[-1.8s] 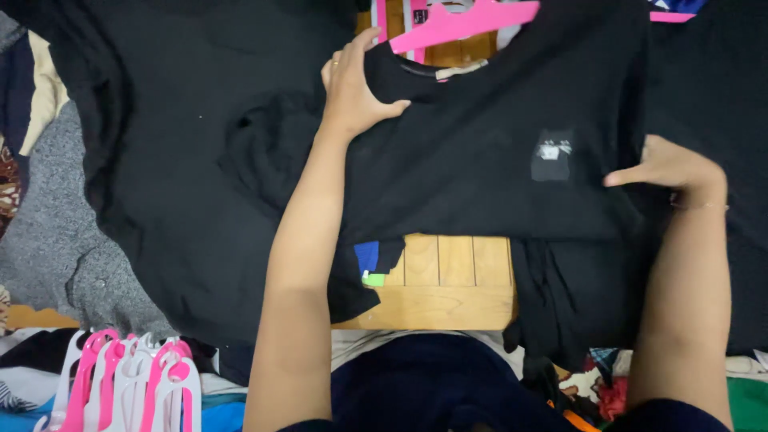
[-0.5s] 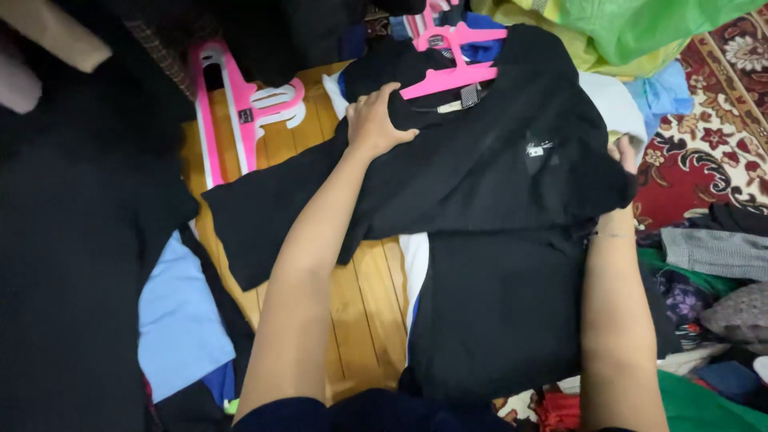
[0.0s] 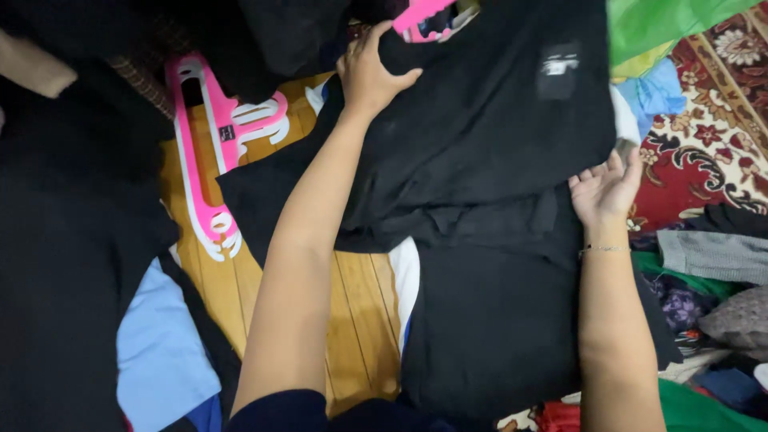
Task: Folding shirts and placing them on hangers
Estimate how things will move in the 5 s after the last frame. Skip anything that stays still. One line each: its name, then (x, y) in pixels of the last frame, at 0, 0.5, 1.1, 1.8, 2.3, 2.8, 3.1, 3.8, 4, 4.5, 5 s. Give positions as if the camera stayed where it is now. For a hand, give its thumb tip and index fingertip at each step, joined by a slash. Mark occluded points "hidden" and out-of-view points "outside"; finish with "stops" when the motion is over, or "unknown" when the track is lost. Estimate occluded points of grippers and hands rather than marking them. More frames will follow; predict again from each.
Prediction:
black T-shirt with cat pocket print: (474, 138) (463, 145) (459, 151) (445, 167) (458, 176) (476, 226) (493, 257) (493, 274) (493, 274) (488, 265) (498, 257)
pink plastic hanger: (422, 11) (449, 15) (417, 53) stops
left hand: (418, 70)/(391, 22) (410, 83)/(394, 31) (418, 96)/(413, 81) (398, 253)/(402, 213) (360, 221)/(372, 205) (463, 367)/(485, 355) outside (471, 352)/(486, 356) (377, 218)/(380, 209) (378, 216)/(376, 228) (394, 219)/(401, 211)
right hand: (634, 148)/(604, 131) (622, 146)/(604, 140) (530, 193)/(556, 195) (605, 180)/(609, 177) (676, 184)/(676, 188) (697, 247)/(706, 255) (729, 299)/(739, 295) (663, 302)/(677, 290) (523, 284)/(521, 278) (373, 295)/(393, 273) (392, 262)/(397, 266)

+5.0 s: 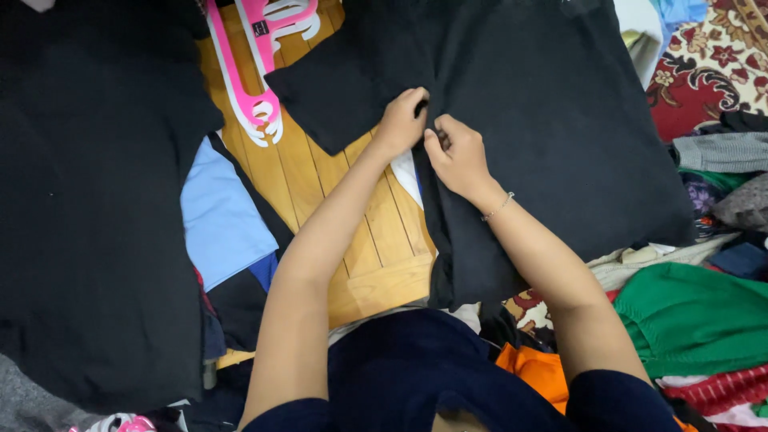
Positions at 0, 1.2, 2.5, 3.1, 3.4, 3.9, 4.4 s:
black T-shirt with cat pocket print: (534, 120) (505, 100) (515, 102) (514, 114) stops
left hand: (425, 108)/(432, 99) (293, 68)/(302, 54) (445, 123)/(456, 122) (449, 93)/(448, 66) (426, 37)/outside (416, 4)/outside outside
right hand: (431, 131)/(435, 137) (402, 152)/(403, 156) (460, 81)/(467, 110) (504, 49)/(506, 89) (587, 34)/(569, 61) (586, 36)/(553, 32) (600, 32)/(552, 32)

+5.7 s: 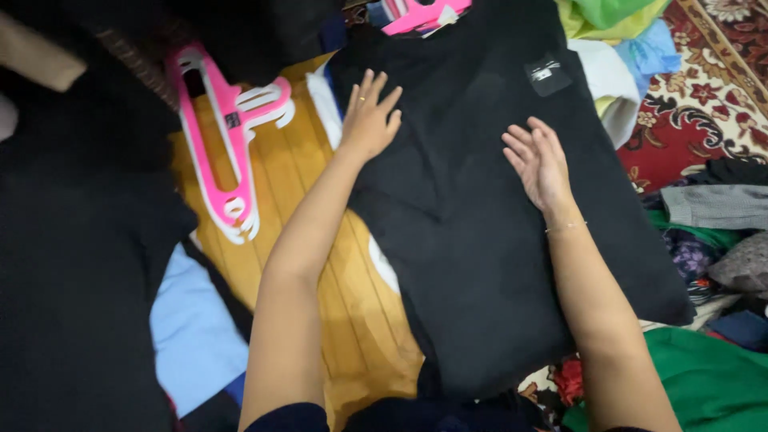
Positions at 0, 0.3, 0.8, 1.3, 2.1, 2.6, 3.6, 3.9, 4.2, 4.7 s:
black collared polo shirt: (82, 276) (82, 276) (82, 276) (82, 276) (82, 276) (97, 287) (21, 335) (38, 334) (68, 341) (94, 333)
left hand: (398, 113)/(400, 89) (394, 172)/(396, 143) (348, 206)/(352, 188) (142, 217)/(119, 192) outside outside outside outside outside outside
right hand: (537, 129)/(529, 120) (439, 186)/(444, 150) (341, 186)/(353, 153) (172, 234)/(156, 208) (1, 236)/(2, 181) outside (29, 244)/outside (51, 304)/(4, 302) (32, 403)/(24, 372) (14, 300)/(23, 209)

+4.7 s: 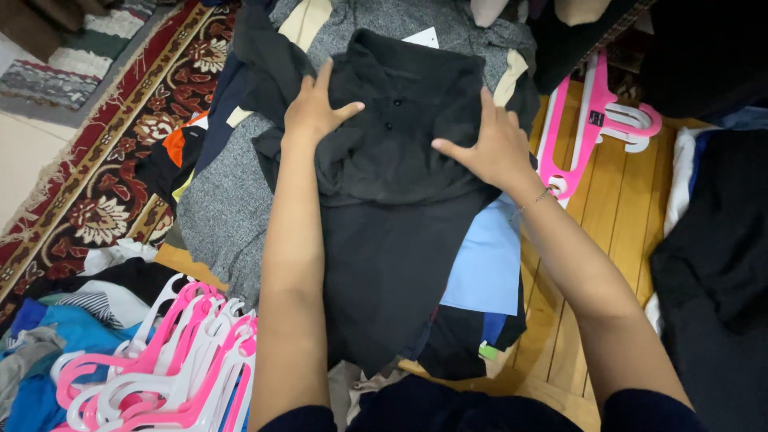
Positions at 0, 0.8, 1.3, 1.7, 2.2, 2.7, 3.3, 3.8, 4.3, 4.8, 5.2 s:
black collared polo shirt: (390, 192) (399, 224) (430, 256) (518, 281) (566, 300) (599, 306) (583, 276) (604, 284) (598, 277) (604, 283) (593, 279)
left hand: (361, 102)/(329, 59) (357, 118)/(350, 130) (407, 139)/(388, 163) (526, 164)/(509, 167) (548, 215)/(513, 195) (549, 195)/(567, 189) (520, 147)/(542, 126) (481, 104)/(484, 104) (471, 109)/(460, 112) (385, 91)/(380, 86) (405, 100)/(406, 96)
right hand: (435, 142)/(483, 86) (493, 226)/(492, 215) (532, 272)/(521, 252) (677, 302)/(660, 290) (707, 305)/(705, 281) outside (761, 261)/(750, 242) outside outside outside outside

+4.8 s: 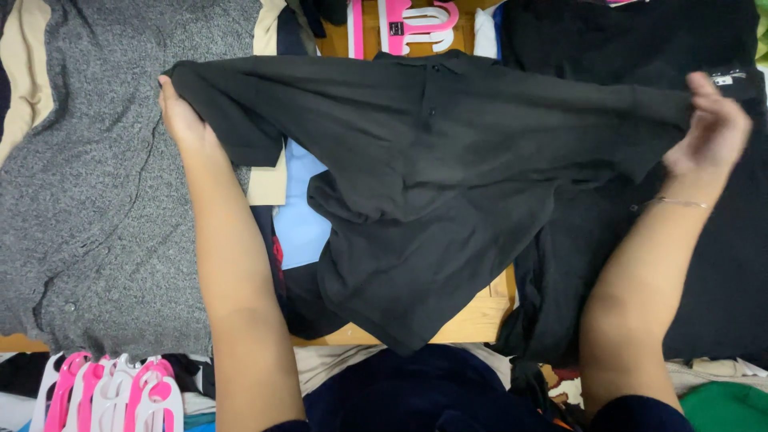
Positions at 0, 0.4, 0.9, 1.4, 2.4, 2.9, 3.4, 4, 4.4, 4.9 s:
black collared polo shirt: (426, 186) (426, 187) (433, 184) (435, 181) (438, 183) (443, 179) (450, 173) (460, 161) (453, 164) (447, 199)
left hand: (161, 78)/(165, 75) (165, 78)/(174, 74) (172, 81)/(154, 73) (170, 76)/(153, 64) (335, 114)/(299, 162) (289, 84)/(289, 91) (291, 92)/(288, 64) (270, 86)/(252, 51) (283, 151)/(284, 114) (286, 209)/(290, 224)
right hand: (704, 106)/(705, 105) (627, 149)/(634, 136) (697, 81)/(719, 85) (663, 138)/(675, 120) (596, 151)/(602, 166) (648, 101)/(663, 101) (629, 115)/(632, 141) (763, 89)/(752, 120) (684, 120)/(693, 112) (650, 222)/(631, 242)

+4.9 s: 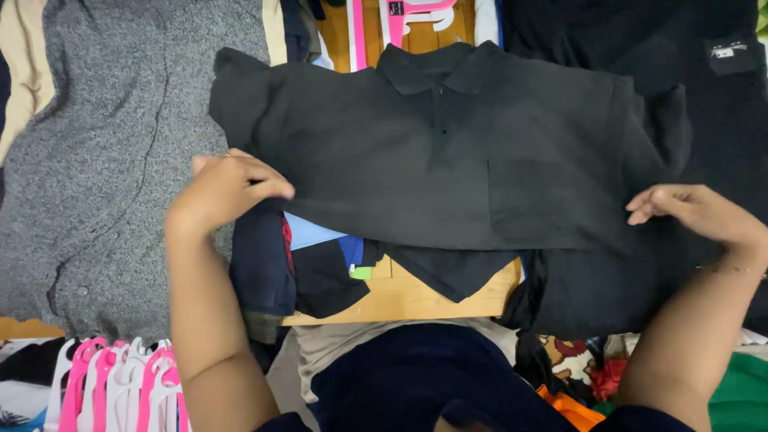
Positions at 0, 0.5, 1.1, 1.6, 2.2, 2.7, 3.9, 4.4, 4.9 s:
left hand: (287, 185)/(290, 200) (451, 80)/(457, 83) (426, 98)/(444, 77) (437, 101)/(434, 91) (433, 101)/(435, 94) (440, 96)/(439, 91) (425, 67)/(419, 71) (447, 96)/(448, 85) (440, 116)/(449, 77)
right hand: (649, 191)/(631, 213) (490, 76)/(491, 85) (452, 101)/(451, 89) (448, 100)/(450, 84) (447, 104)/(447, 92) (456, 90)/(455, 86) (469, 94)/(466, 86) (452, 123)/(452, 117) (450, 113)/(448, 104)

